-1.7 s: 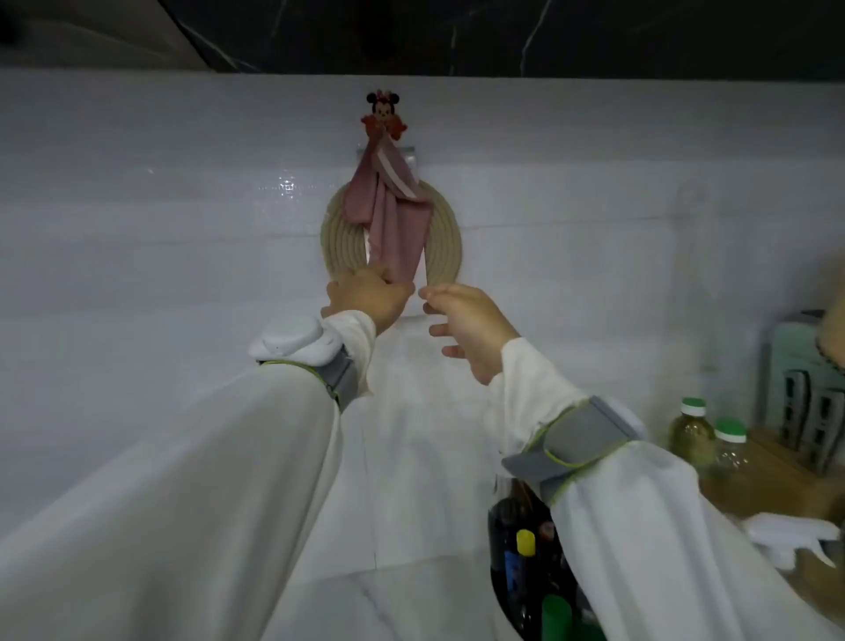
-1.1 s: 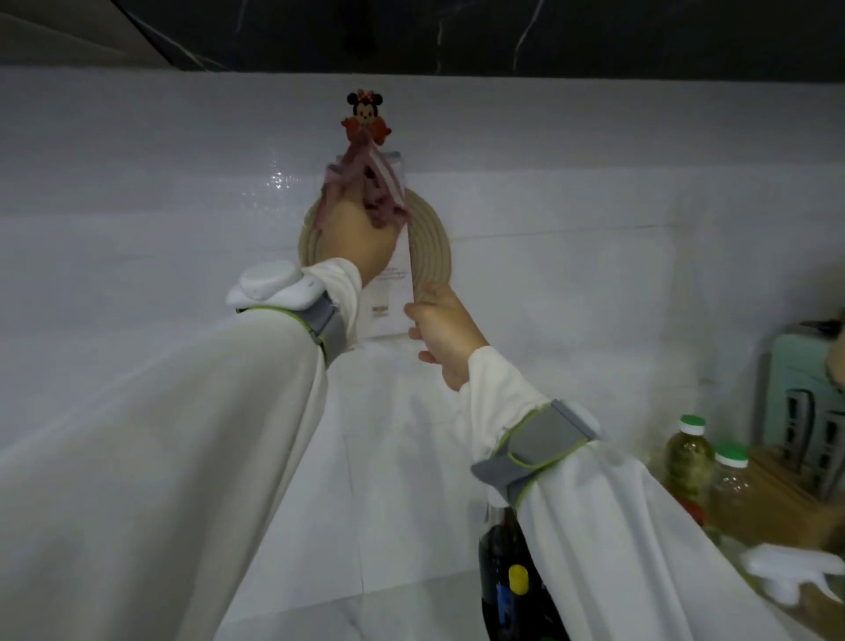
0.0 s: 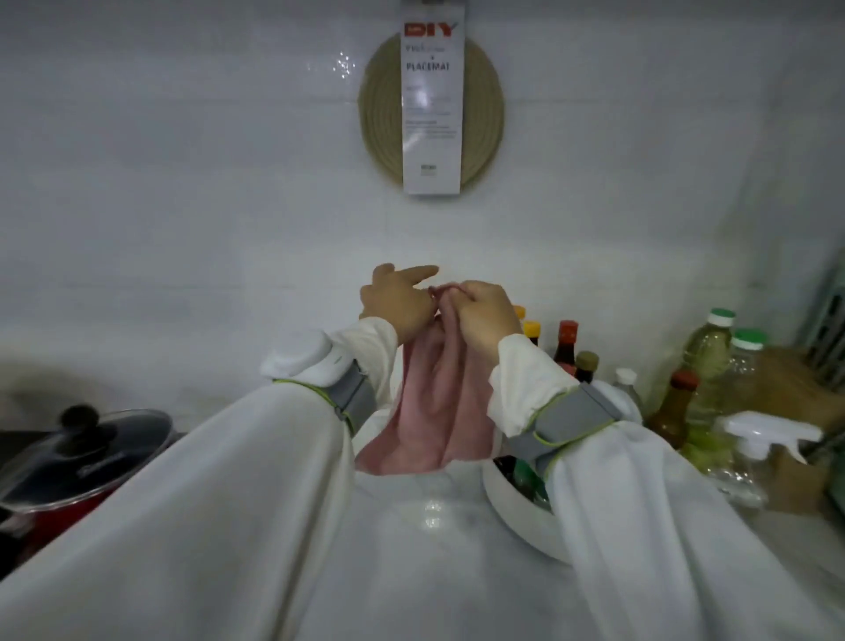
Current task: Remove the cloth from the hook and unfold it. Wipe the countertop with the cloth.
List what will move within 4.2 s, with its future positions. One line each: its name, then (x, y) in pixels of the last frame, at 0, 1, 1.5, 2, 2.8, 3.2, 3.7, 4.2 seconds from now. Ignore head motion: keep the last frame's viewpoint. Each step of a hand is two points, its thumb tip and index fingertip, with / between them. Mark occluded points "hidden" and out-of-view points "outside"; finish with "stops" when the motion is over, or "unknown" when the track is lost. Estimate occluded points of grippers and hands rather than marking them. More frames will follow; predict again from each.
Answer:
pink cloth: (436, 390) outside outside outside outside outside outside outside
left hand: (424, 292)/(436, 269) (279, 611)/(296, 614) outside outside outside outside outside outside
right hand: (448, 292)/(434, 311) outside outside/(472, 616) outside outside outside outside outside

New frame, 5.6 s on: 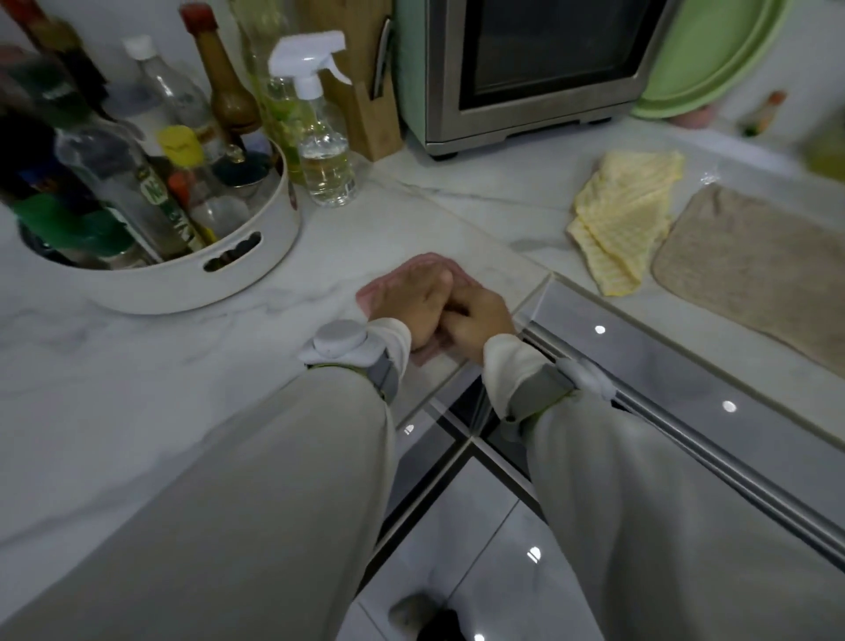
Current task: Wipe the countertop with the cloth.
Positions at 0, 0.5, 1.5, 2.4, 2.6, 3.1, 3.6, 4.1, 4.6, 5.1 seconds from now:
pink cloth: (416, 291) (137, 389) (388, 225) (104, 448) (120, 505) outside outside (31, 479) (17, 337) (17, 257)
left hand: (444, 280)/(439, 268) (200, 366)/(156, 352) (421, 227)/(406, 205) (160, 425)/(102, 407) (204, 523)/(174, 454) outside outside (100, 497)/(57, 435) (68, 361)/(77, 337) (57, 259)/(40, 238)
right hand: (440, 316)/(431, 302) (366, 337)/(378, 297) (423, 300)/(433, 259) (217, 469)/(235, 417) (127, 547)/(152, 490) outside/(62, 591) outside/(80, 559) (20, 479)/(57, 463) outside/(40, 328) (23, 335)/(47, 317)

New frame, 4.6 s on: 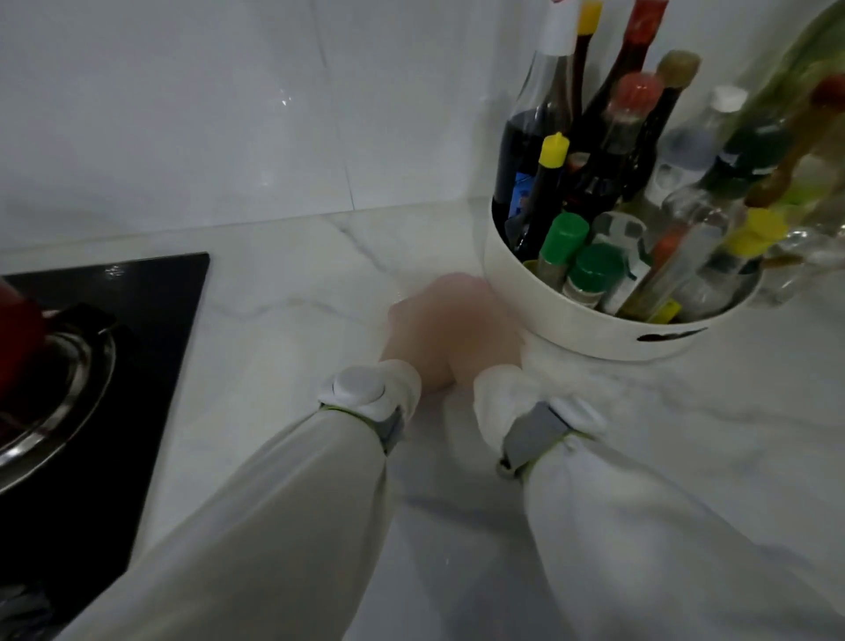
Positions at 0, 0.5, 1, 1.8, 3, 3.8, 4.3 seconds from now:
pink cloth: (446, 304) (441, 222) (249, 248) (315, 319) (248, 531) (460, 526) (278, 612)
left hand: (470, 345)/(469, 318) (471, 238)/(458, 211) (279, 251)/(240, 242) (355, 333)/(321, 302) (325, 597)/(307, 507) (73, 620)/outside (131, 584)/(150, 580)
right hand: (450, 305)/(460, 304) (441, 300)/(452, 288) (435, 299)/(440, 320) (387, 321)/(398, 311) (287, 523)/(298, 489) (433, 532)/(474, 475) outside/(258, 571)

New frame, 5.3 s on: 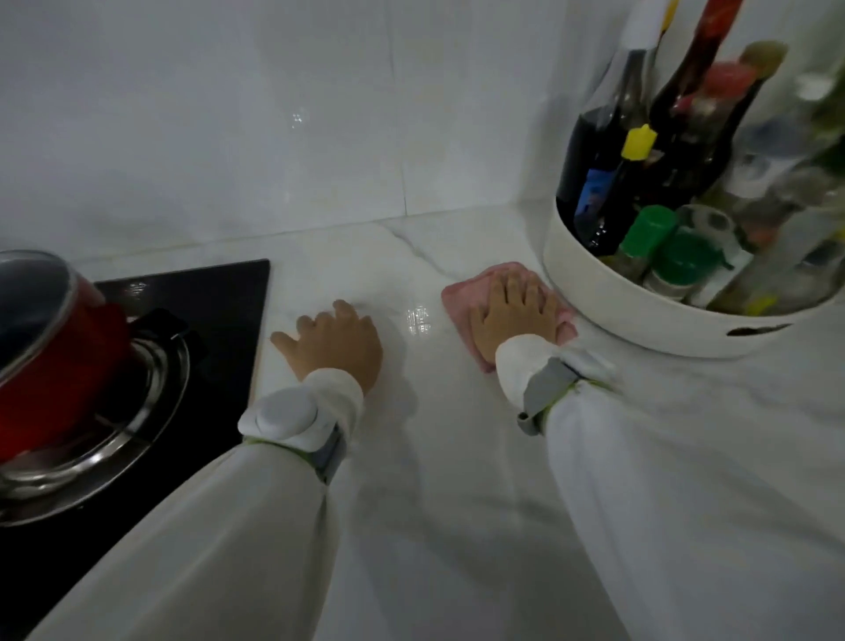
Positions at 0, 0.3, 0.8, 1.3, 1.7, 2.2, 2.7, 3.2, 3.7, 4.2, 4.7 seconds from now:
pink cloth: (499, 309) (489, 243) (332, 265) (316, 356) (310, 485) outside outside outside outside (122, 554) (237, 387)
left hand: (357, 317)/(340, 318) (357, 279)/(356, 308) (274, 278)/(285, 292) (250, 374)/(265, 377) (224, 506)/(247, 501) outside outside outside outside/(124, 565) (187, 533)/(154, 477) (276, 390)/(258, 347)
right hand: (479, 304)/(501, 271) (470, 243)/(501, 219) (307, 277)/(315, 246) (267, 396)/(264, 341) (247, 527)/(256, 449) outside/(227, 622) outside outside outside/(267, 597) (205, 523)/(244, 534) (278, 398)/(294, 383)

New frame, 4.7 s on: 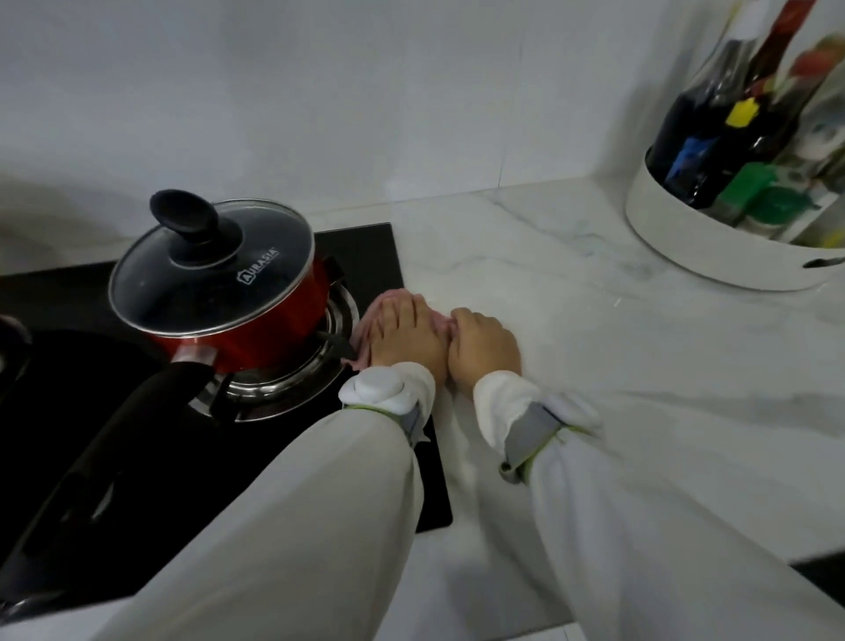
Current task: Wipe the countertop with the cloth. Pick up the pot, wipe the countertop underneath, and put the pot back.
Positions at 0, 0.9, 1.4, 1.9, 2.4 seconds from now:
pink cloth: (399, 324) (398, 274) (388, 389) (290, 429) (178, 475)
left hand: (437, 323)/(411, 291) (433, 262)/(408, 246) (425, 387)/(410, 332) unknown
right hand: (456, 324)/(455, 317) (461, 284)/(463, 295) (411, 333)/(417, 341) (188, 366)/(154, 452) (99, 382)/(87, 424)

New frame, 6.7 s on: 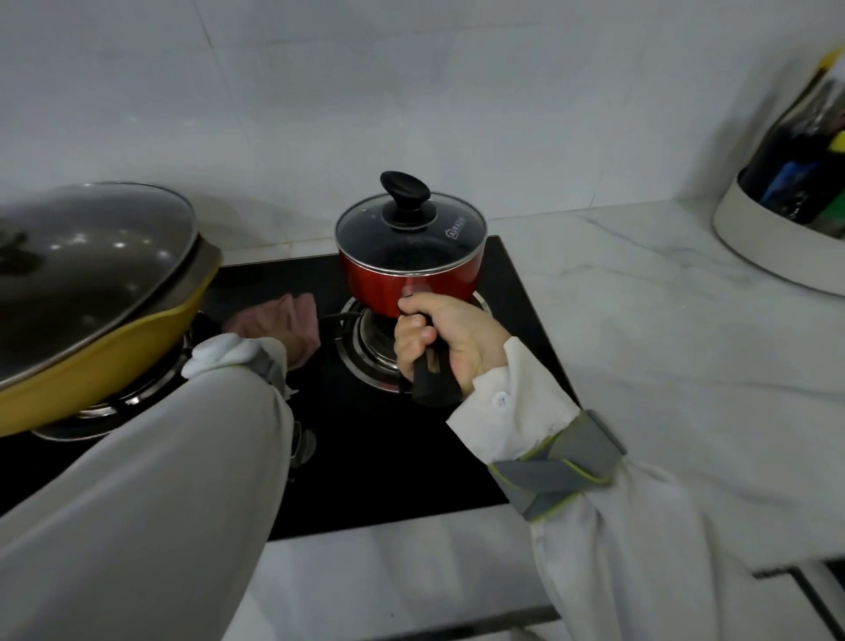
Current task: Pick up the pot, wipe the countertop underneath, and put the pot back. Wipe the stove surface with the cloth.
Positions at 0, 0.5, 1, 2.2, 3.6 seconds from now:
pink cloth: (275, 328) (281, 357) (303, 390) (545, 457) (249, 515)
red saucepan with glass lid: (412, 254) (405, 274) (410, 283) stops
left hand: (311, 313)/(302, 312) (324, 371)/(306, 343) (353, 399)/(327, 369) (577, 504)/(561, 434) (304, 500)/(266, 480)
right hand: (392, 306)/(416, 316) (378, 338)/(396, 355) (388, 336)/(396, 368) (595, 495)/(576, 481) (343, 503)/(335, 471)

